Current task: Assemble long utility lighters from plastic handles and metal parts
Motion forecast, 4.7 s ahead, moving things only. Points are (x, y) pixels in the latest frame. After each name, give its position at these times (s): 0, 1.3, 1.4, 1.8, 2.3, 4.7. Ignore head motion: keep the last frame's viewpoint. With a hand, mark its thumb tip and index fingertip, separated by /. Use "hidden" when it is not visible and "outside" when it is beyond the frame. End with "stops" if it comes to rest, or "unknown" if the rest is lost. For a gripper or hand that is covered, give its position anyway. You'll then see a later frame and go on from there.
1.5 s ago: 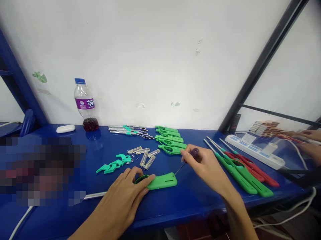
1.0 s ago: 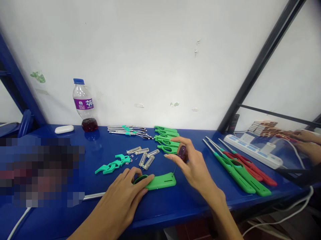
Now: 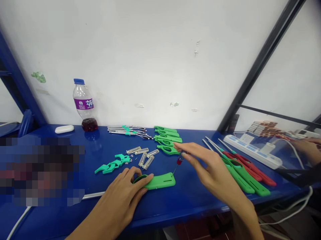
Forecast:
right hand: (182, 154)/(172, 147) (181, 154)/(174, 150) (178, 154)/(175, 152) (179, 154)/(174, 153) (176, 156)/(172, 151) (183, 156)/(176, 154)

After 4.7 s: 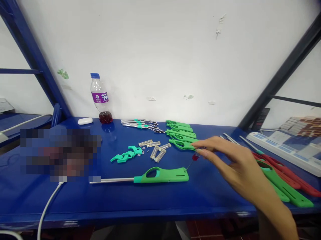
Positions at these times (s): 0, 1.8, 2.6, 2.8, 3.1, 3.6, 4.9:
small screwdriver with purple-red handle: (195, 158) (194, 156) (193, 157) (192, 154) (197, 160) (198, 158) (205, 150)
right hand: (200, 151)/(191, 148) (201, 149)/(188, 144) (199, 148)/(187, 143) (193, 147)/(185, 142) (201, 150)/(189, 147) (202, 147)/(192, 144) (206, 143)/(211, 150)

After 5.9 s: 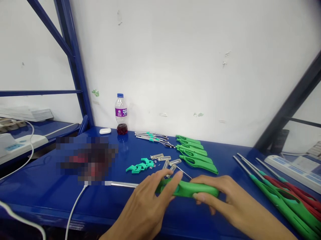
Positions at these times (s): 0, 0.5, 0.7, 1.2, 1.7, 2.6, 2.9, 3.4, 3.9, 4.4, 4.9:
green long utility lighter: (177, 189) (181, 183) (180, 177) (191, 179) (231, 156) (249, 153) (251, 150) (251, 173) (245, 177) hidden hidden
left hand: (167, 191)/(180, 174) (156, 179)/(170, 176) (150, 173)/(165, 165) (151, 168)/(162, 157) (152, 176)/(168, 166) (156, 179)/(172, 173) (156, 179)/(171, 174) (159, 177)/(169, 173) (154, 175)/(156, 170) (152, 175)/(156, 170) (151, 171)/(154, 168)
right hand: (194, 197)/(186, 190) (206, 192)/(186, 176) (202, 177)/(191, 170) (209, 211)/(181, 162) (229, 172)/(223, 151) (250, 173)/(257, 165) (252, 166)/(245, 147) (248, 184)/(234, 173) (250, 198)/(232, 177) (213, 170)/(209, 163) (208, 171)/(209, 167)

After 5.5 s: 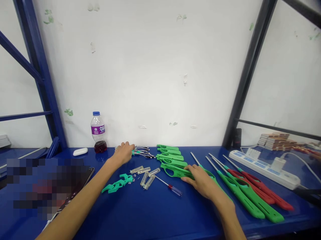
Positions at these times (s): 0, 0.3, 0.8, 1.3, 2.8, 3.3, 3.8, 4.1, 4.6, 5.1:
green handle cover half: (178, 170) (178, 169) (173, 174) (154, 187) (181, 180) stops
green hollow handle shell half: (177, 174) (177, 174) (171, 180) (154, 208) (154, 210) (153, 213) (153, 211) stops
metal nozzle tube with teal collar and wires: (133, 153) (131, 149) (127, 142) (116, 186) (123, 204) (124, 206) (126, 206) (126, 206) (126, 207) (122, 206)
right hand: (183, 177)/(184, 172) (183, 178)/(183, 171) (179, 184)/(179, 176) (165, 186)/(166, 191) (159, 211)/(161, 212) (159, 214)/(160, 214) (159, 210)/(160, 211) (161, 208)/(159, 213) (161, 207)/(160, 218) (160, 205)/(159, 216)

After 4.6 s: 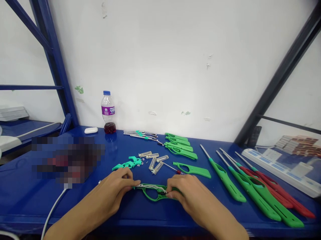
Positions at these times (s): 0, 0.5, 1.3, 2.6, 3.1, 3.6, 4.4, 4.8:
green hollow handle shell half: (161, 195) (161, 193) (161, 193) (161, 193) (160, 193) (161, 186) stops
metal nozzle tube with teal collar and wires: (135, 186) (131, 185) (131, 184) (130, 185) (132, 183) (132, 180) (109, 181) (108, 181)
teal plastic trigger: hidden hidden hidden (136, 172) (143, 185) (144, 187) (150, 179) (150, 180)
left hand: (131, 182)/(141, 187) (140, 186)/(144, 182) (139, 182)/(144, 178) (131, 173)/(132, 173) (140, 183)/(149, 182) (141, 179)/(147, 185) (143, 177)/(147, 179) (144, 177)/(147, 179)
right hand: (170, 192)/(168, 201) (169, 190)/(168, 199) (171, 193)/(170, 205) (171, 192)/(168, 196) (168, 186)/(166, 193) (171, 179)/(167, 184) (169, 176)/(166, 183) (166, 177)/(164, 185)

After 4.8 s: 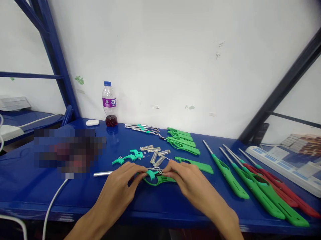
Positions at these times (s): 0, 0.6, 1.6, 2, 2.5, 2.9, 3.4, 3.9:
metal nozzle tube with teal collar and wires: (108, 173) (111, 172) (120, 170) stops
teal plastic trigger: (151, 174) (153, 175) (157, 176) stops
left hand: (145, 171)/(149, 173) (144, 172)/(150, 172) (146, 172)/(155, 174) (144, 173)/(155, 172) (143, 173)/(154, 173) (144, 174)/(155, 173) (145, 174)/(156, 175) (152, 179)/(157, 177)
right hand: (168, 171)/(165, 179) (162, 172)/(162, 178) (164, 176)/(161, 178) stops

